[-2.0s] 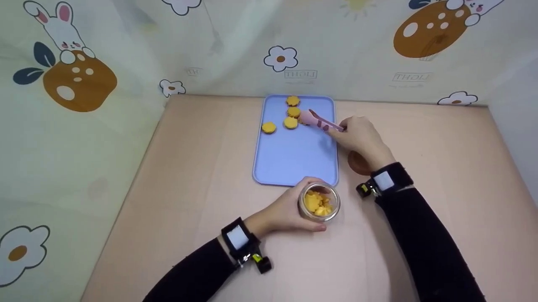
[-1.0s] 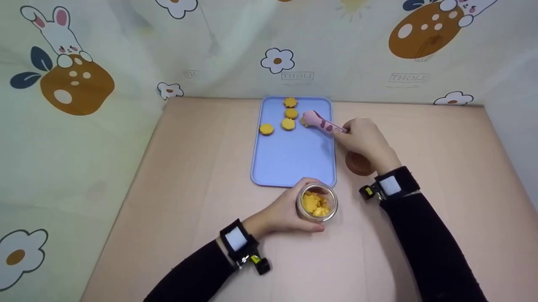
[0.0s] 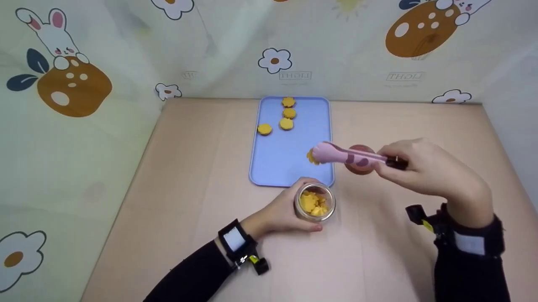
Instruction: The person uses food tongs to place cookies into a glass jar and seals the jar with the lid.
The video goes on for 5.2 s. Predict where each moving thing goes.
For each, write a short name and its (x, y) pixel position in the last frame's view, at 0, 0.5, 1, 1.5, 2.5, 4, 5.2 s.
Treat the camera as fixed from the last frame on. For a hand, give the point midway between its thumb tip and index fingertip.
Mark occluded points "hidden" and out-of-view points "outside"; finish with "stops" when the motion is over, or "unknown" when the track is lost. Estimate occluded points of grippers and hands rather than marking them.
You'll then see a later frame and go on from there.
pink paw-shaped food tongs: (357, 158) (355, 185) (351, 193) (348, 197) (350, 191) (317, 123) (305, 128)
yellow flower-shaped cookie: (314, 156) (313, 188) (311, 196) (310, 201) hidden hidden hidden
right hand: (372, 171) (376, 196) (373, 202) (371, 206) (370, 199) (327, 138) (314, 140)

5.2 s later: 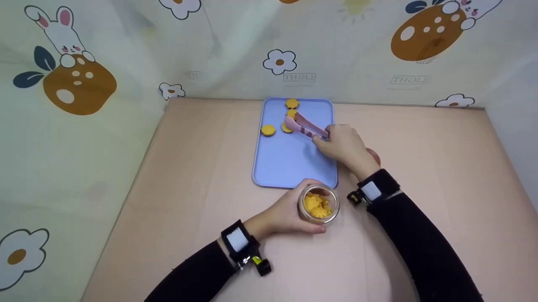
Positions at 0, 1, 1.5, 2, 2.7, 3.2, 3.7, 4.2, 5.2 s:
pink paw-shaped food tongs: (308, 129) (305, 134) (315, 132) (354, 128) (354, 169) (367, 178) (365, 195) (360, 198) (360, 192)
yellow flower-shaped cookie: (287, 128) (285, 128) (291, 123) (320, 115) (313, 169) (322, 176) (323, 196) (321, 198) hidden
right hand: (318, 142) (315, 146) (327, 147) (365, 145) (369, 179) (385, 189) (386, 205) (382, 207) (379, 202)

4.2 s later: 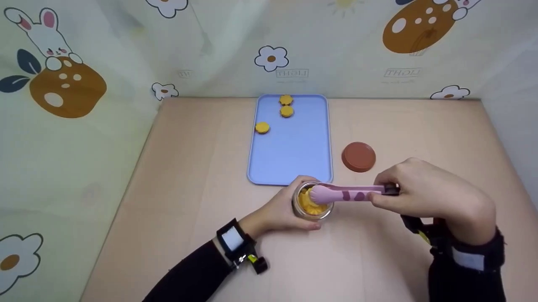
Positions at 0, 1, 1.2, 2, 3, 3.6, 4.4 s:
pink paw-shaped food tongs: (353, 194) (353, 188) (353, 188) (351, 173) (317, 111) (304, 112) (302, 118)
right hand: (376, 203) (372, 197) (372, 197) (370, 187) (327, 126) (313, 126) (310, 130)

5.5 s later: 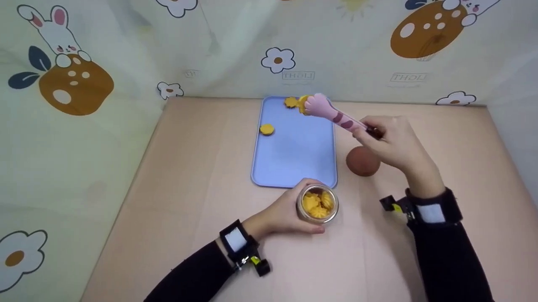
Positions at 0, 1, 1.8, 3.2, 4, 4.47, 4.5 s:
pink paw-shaped food tongs: (343, 120) (364, 173) (362, 188) (355, 198) (350, 178) (322, 118) (321, 115)
yellow flower-shaped cookie: (305, 105) (317, 174) (318, 190) (312, 204) stops
right hand: (353, 136) (386, 185) (385, 200) (375, 210) (366, 189) (333, 132) (331, 130)

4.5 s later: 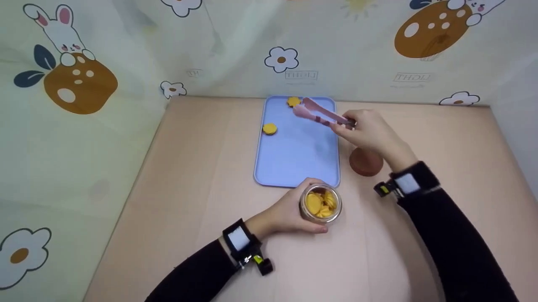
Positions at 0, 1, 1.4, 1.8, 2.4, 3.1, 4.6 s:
pink paw-shaped food tongs: (324, 115) (309, 107) (308, 110) (311, 113) (324, 121) (366, 160) (354, 191)
yellow flower-shaped cookie: (293, 102) (293, 102) (292, 104) (296, 106) (303, 111) (327, 158) (319, 194)
right hand: (334, 130) (316, 122) (314, 124) (319, 126) (334, 137) (386, 171) (371, 199)

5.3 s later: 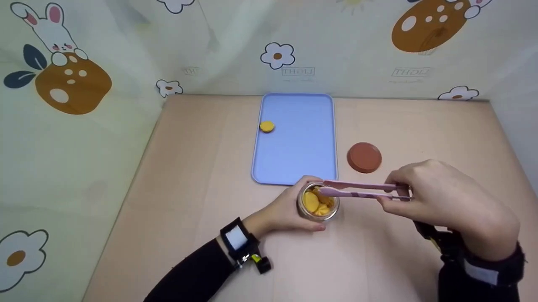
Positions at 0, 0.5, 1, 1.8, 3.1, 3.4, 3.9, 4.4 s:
pink paw-shaped food tongs: (364, 190) (355, 192) (351, 188) (322, 142) (285, 128) (284, 129) (290, 129) (331, 130)
yellow flower-shaped cookie: (267, 126) (267, 126) (267, 126) (267, 126) (267, 126) (265, 126) (270, 129) (301, 128)
right hand: (382, 201) (374, 202) (371, 197) (337, 153) (294, 137) (294, 139) (302, 139) (347, 144)

